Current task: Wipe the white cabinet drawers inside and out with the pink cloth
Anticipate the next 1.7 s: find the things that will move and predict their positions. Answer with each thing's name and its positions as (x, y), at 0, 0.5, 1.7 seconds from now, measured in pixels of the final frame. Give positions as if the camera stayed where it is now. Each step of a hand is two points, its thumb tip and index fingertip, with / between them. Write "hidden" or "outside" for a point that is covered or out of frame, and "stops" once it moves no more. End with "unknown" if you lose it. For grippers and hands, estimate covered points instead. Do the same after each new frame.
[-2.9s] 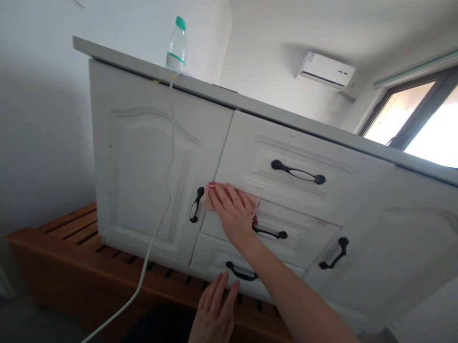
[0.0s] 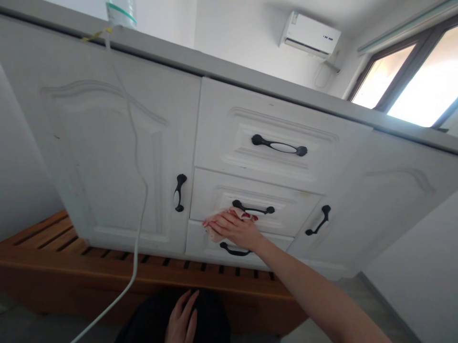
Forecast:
pink cloth: (228, 223) (277, 231) outside
white drawer with black handle: (235, 250) (235, 250) (238, 262)
left hand: (192, 311)/(196, 294) (217, 293)/(224, 270) (241, 284)/(243, 270)
right hand: (226, 230)/(210, 228) (269, 237)/(264, 228) (324, 302)/(315, 303)

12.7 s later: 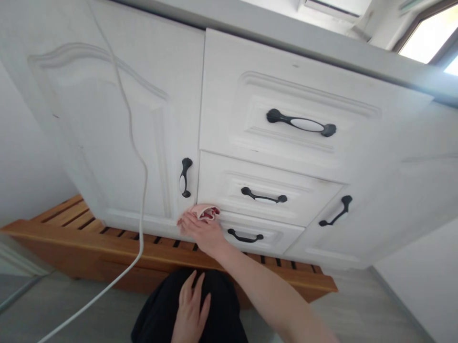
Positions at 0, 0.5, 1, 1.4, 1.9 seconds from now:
pink cloth: (200, 216) (262, 230) (266, 247) (211, 219) (211, 249)
right hand: (194, 229)/(180, 221) (256, 242)/(248, 231) (279, 255)/(268, 236) (204, 227)/(196, 214) (210, 256)/(204, 253)

